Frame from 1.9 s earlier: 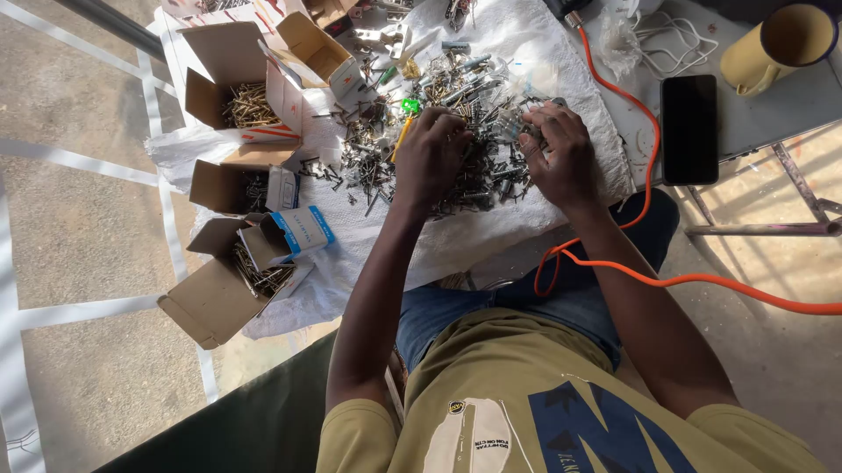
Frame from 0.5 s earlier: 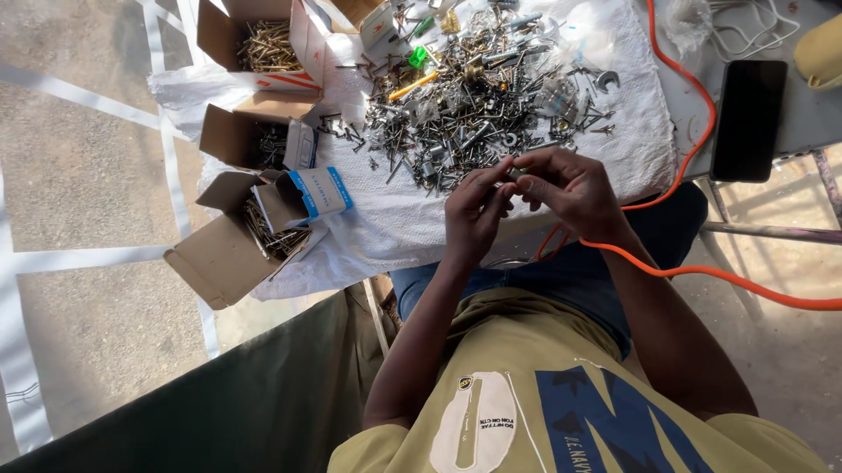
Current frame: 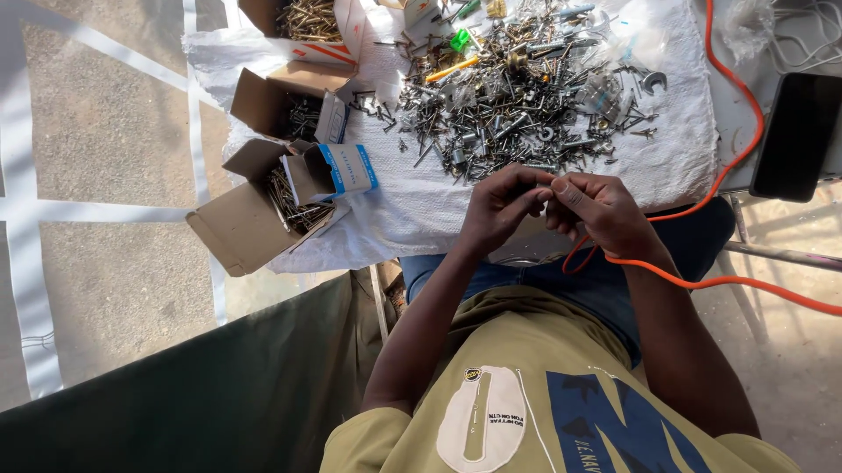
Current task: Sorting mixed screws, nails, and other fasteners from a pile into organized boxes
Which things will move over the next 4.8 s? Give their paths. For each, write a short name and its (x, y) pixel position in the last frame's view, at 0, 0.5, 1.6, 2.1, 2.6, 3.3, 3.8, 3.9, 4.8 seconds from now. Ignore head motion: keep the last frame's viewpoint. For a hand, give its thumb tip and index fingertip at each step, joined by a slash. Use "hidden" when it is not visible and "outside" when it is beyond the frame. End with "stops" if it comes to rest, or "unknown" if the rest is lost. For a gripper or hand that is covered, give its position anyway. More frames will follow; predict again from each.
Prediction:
small dark metal bit: hidden (580, 182) (547, 177) (554, 202) (570, 209) (573, 214) (575, 231) (582, 228) (609, 245)
silver metal socket: hidden hidden (532, 172) (533, 189) (537, 199) (551, 210) (557, 232) (560, 227) (583, 236)
left hand: (548, 191)/(552, 175) (532, 164)/(530, 152) (529, 179)/(522, 151) (521, 195)/(529, 168) (532, 208)/(536, 183) (553, 222)/(551, 198) (562, 242)/(563, 223) (566, 239)/(565, 215) (584, 242)/(591, 222)
right hand: (557, 180)/(544, 206) (602, 148)/(598, 164) (553, 178)/(549, 169) (561, 204)/(559, 197) (577, 213)/(570, 213) (582, 218)/(580, 213) (580, 231)/(577, 233) (585, 232)/(582, 229) (630, 226)/(611, 272)

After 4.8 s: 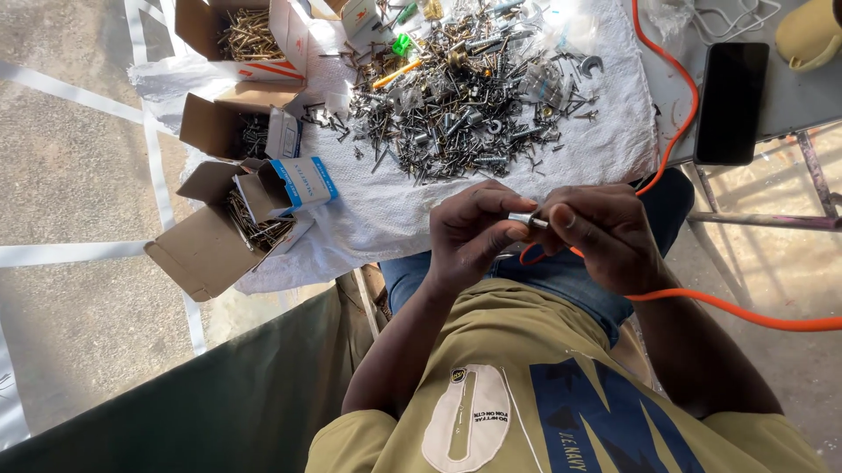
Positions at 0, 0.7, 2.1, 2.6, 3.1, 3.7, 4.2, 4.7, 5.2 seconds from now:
small dark metal bit: (539, 223) (539, 211) (532, 210) (512, 207) (519, 191) (533, 205) (548, 220) (538, 225) hidden
silver metal socket: (520, 218) (455, 179) hidden hidden hidden hidden hidden hidden hidden
silver hex socket: hidden hidden (434, 152) (489, 186) (499, 180) (521, 200) (518, 211) (529, 217) hidden
left hand: (521, 224)/(525, 204) (462, 179)/(477, 174) (436, 159)/(437, 145) (480, 188)/(500, 182) (488, 184)/(510, 178) (521, 210)/(524, 195) (513, 209)/(514, 201) (503, 224)/(527, 205) (522, 242)/(526, 237)
right hand: (554, 202)/(548, 249) (543, 205)/(558, 239) (538, 211)/(527, 235) (520, 211)/(505, 227) (529, 196)/(513, 217) (531, 207)/(522, 227) (558, 221)/(551, 247) (543, 226)/(549, 240) (549, 241)/(587, 255)

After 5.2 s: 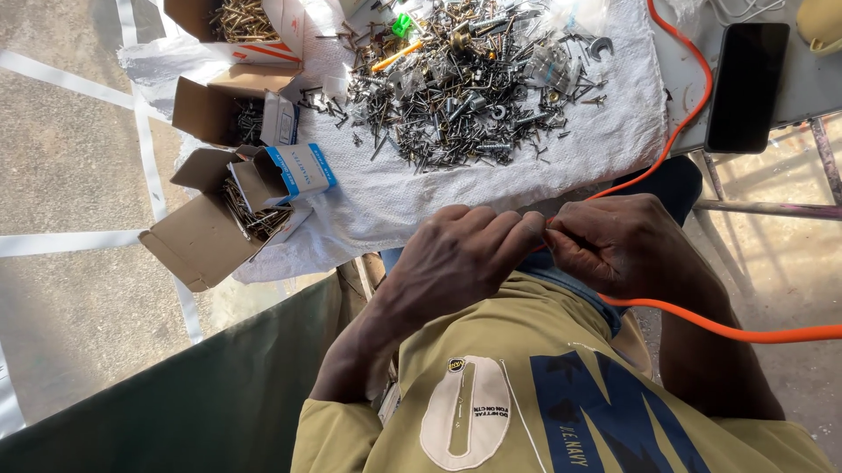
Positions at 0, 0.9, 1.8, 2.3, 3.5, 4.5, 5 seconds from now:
small dark metal bit: hidden hidden (555, 208) (566, 208) (511, 202) (525, 215) (529, 212)
silver metal socket: hidden hidden hidden hidden (497, 191) (514, 204) (518, 204)
left hand: (524, 236)/(528, 232) (544, 226)/(556, 219) (438, 146)/(449, 182) (452, 116)/(450, 95) (490, 192)/(499, 181) (510, 204)/(513, 190) (515, 208)/(514, 194)
right hand: (552, 236)/(590, 251) (554, 213)/(573, 270) (561, 210)/(576, 244) (574, 209)/(592, 244) (516, 207)/(506, 231) (533, 214)/(526, 245) (538, 211)/(528, 248)

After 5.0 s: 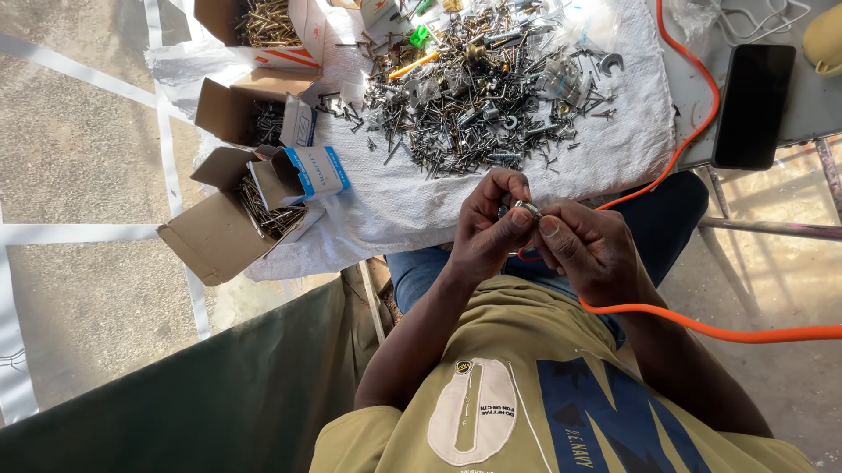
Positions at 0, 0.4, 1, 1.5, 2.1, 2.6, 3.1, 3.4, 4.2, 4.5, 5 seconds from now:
small dark metal bit: (539, 217) (560, 218) (591, 219) (617, 220) (599, 214) (563, 206) (529, 205) (540, 200) hidden hidden (541, 224)
silver metal socket: hidden hidden hidden hidden (389, 92) (428, 121) (499, 185) (517, 191) (537, 214) (535, 217) (531, 222)
left hand: (526, 212)/(525, 199) (533, 204)/(545, 196) (545, 235)/(552, 225) (419, 161)/(435, 185) (399, 100)/(379, 87) (448, 127)/(428, 116) (491, 176)/(519, 188) (527, 203)/(522, 186) (523, 218)/(528, 214) (528, 224)/(537, 218) (545, 242)/(542, 214)
right hand: (548, 215)/(537, 252) (559, 209)/(558, 255) (555, 217)/(560, 266) (631, 225)/(651, 248) (613, 219)/(622, 250) (575, 214)/(575, 247) (540, 207)/(542, 241) (549, 201)/(550, 238) (534, 224)/(559, 240) (537, 229)/(566, 249) (552, 223)/(558, 265)

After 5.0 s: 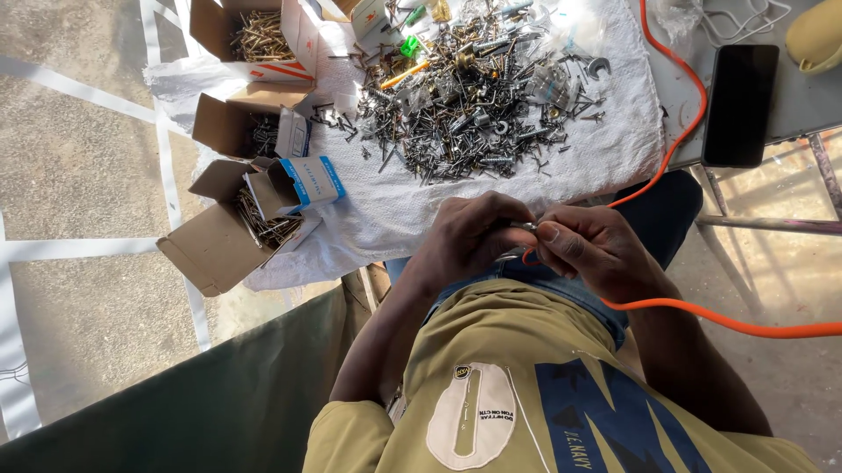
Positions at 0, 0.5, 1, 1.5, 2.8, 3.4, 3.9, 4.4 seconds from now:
small dark metal bit: (533, 227) (526, 232) (520, 237) (514, 241) (553, 211) (518, 212) (527, 229) (529, 224)
silver metal socket: hidden hidden hidden hidden (476, 116) (502, 201) (519, 222) (523, 217)
left hand: (536, 245)/(533, 217) (538, 262)/(534, 247) (524, 235)/(530, 228) (456, 179)/(486, 217) (489, 136)/(496, 130) (490, 186)/(514, 201) (513, 209)/(517, 228) (512, 207)/(520, 224)
right hand: (543, 226)/(551, 268) (543, 246)/(554, 292) (538, 240)/(517, 254) (517, 242)/(533, 270) (555, 215)/(559, 252) (523, 221)/(516, 258) (537, 234)/(545, 261) (543, 230)/(541, 251)

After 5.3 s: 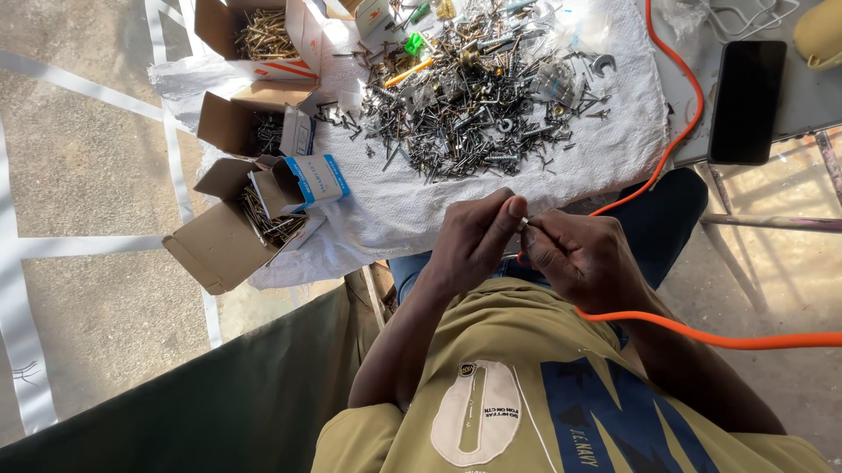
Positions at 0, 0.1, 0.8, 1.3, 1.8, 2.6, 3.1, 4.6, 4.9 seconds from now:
small dark metal bit: (525, 222) (524, 220) (520, 229) (579, 163) hidden hidden hidden hidden (488, 194)
silver metal socket: hidden hidden hidden hidden hidden hidden hidden (447, 171) (480, 184)
left hand: (513, 203)/(513, 232) (507, 198)/(514, 230) (503, 197)/(514, 238) (400, 161)/(401, 152) (469, 13)/(468, 12) (435, 60)/(438, 55) (401, 65)/(392, 56) (442, 176)/(451, 154) (470, 187)/(481, 170)
right hand: (530, 228)/(534, 254) (527, 227)/(532, 255) (518, 233)/(519, 265) (584, 167)/(592, 197) (583, 129)/(567, 151) (586, 129)/(570, 152) (586, 130)/(573, 153) (527, 169)/(527, 195) (500, 196)/(499, 214)

